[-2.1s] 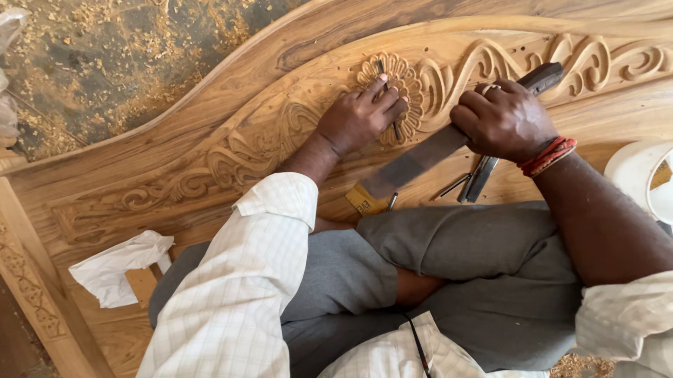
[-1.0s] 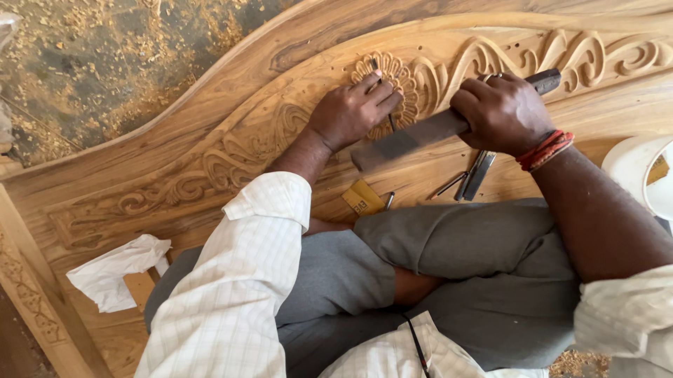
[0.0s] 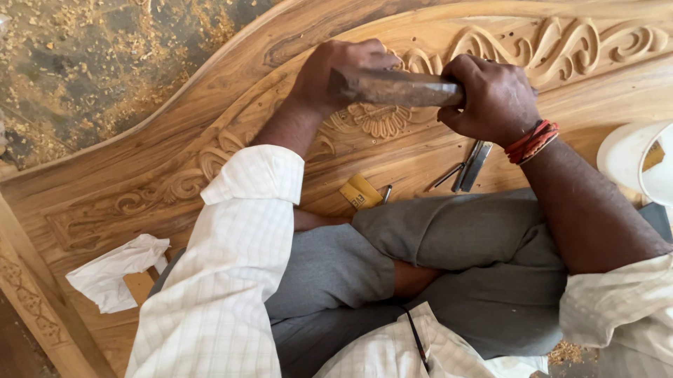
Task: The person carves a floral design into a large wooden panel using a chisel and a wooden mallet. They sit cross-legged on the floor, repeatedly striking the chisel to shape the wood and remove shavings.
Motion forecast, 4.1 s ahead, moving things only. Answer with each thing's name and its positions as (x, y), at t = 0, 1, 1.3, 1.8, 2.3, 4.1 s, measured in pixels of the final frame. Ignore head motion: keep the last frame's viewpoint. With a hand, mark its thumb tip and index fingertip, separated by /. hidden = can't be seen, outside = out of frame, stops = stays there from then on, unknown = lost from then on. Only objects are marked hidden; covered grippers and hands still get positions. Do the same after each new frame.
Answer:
dark wooden stick mallet: (426, 90) (426, 58) (429, 58) (418, 62) (473, 65) (500, 56)
thin steel carving chisel: hidden hidden hidden hidden (376, 70) (385, 32)
left hand: (398, 85)/(396, 62) (383, 36)/(375, 23) (385, 39)/(377, 29) (378, 35)/(376, 28) (376, 71)/(385, 69) (379, 17)/(377, 30)
right hand: (450, 104)/(453, 81) (442, 101)/(460, 59) (441, 98)/(458, 59) (432, 103)/(449, 66) (475, 110)/(501, 87) (485, 74)/(502, 19)

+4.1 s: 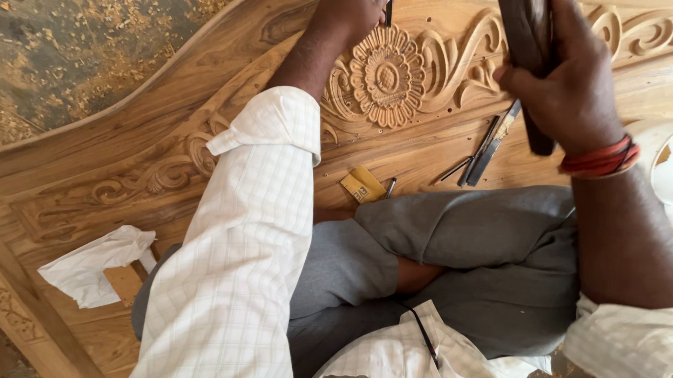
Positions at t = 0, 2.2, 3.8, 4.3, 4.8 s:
left hand: outside/(380, 8) outside outside/(381, 4) (395, 4)/(383, 2) (392, 8)/(389, 3)

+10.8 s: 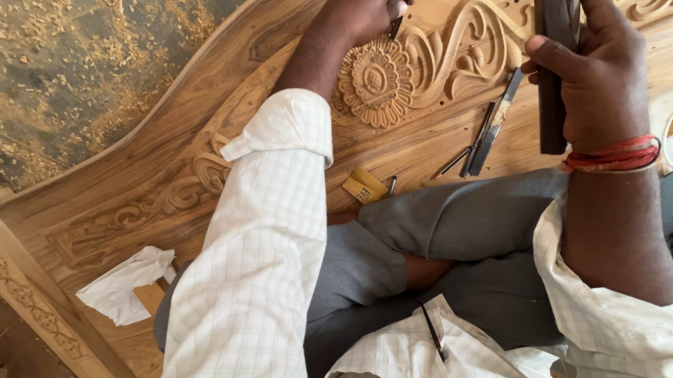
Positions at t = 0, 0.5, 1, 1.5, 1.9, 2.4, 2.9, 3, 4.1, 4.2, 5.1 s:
dark wooden stick mallet: (556, 44) (570, 69) hidden hidden hidden (536, 8) (542, 6) (540, 6) (519, 7) (536, 6) (580, 54)
thin steel carving chisel: hidden (398, 18) (398, 19) (401, 23) (401, 19) (401, 22) (400, 24) (399, 25) (396, 21) (391, 21) (415, 21)
right hand: (533, 40)/outside (535, 15)/(542, 16) (514, 16)/(530, 15) (519, 4)/(533, 14) (527, 3)/(536, 16) (511, 11)/(525, 19) (516, 19)/(528, 19) (510, 20)/(527, 20) (502, 31)/(522, 11) (509, 32)/(529, 7) (558, 58)/(583, 5)

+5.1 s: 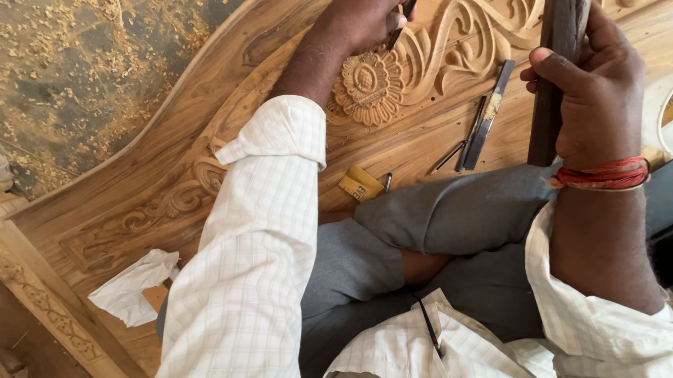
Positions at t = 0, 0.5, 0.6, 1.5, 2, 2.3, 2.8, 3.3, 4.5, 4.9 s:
dark wooden stick mallet: (558, 47) (543, 43) (541, 41) (521, 37) (536, 22) (539, 23) (494, 33) (539, 23) (599, 21) outside
thin steel carving chisel: (403, 21) (405, 23) (404, 23) (408, 25) (409, 19) (407, 21) (410, 21) (415, 18) (328, 81) (336, 88)
left hand: (405, 17)/(405, 9) (402, 25)/(405, 9) (403, 24)/(406, 10) (408, 20)/(405, 15) (407, 22)/(409, 8) (407, 23)/(409, 9) (408, 26)/(409, 12) (408, 29)/(411, 18) (340, 80)/(342, 83) (350, 79)/(348, 71)
right hand: (536, 52)/outside (515, 49)/(532, 7) (515, 45)/(532, 4) (497, 60)/(526, 25) (505, 51)/(527, 12) (501, 50)/(530, 16) (488, 65)/(522, 6) (500, 61)/outside (584, 23)/(585, 17) outside

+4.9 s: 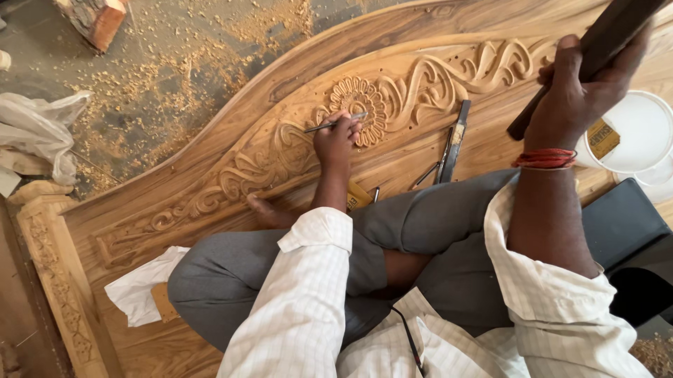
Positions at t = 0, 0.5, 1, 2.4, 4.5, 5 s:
dark wooden stick mallet: (599, 47) (501, 64) (337, 87) (321, 96) (341, 78) (469, 66)
thin steel carving chisel: (335, 123) (349, 115) (355, 113) (356, 105) (375, 96) (354, 106)
left hand: (346, 116)/(345, 112) (357, 108)/(358, 104) (366, 105)/(360, 109) (365, 101)/(368, 112) (367, 94)/(369, 98) (362, 102)/(361, 100)
right hand: (562, 60)/(627, 26) (468, 84)/(508, 36) (349, 100)/(325, 69) (335, 84)/(316, 74) (359, 72)/(340, 57) (458, 96)/(474, 50)

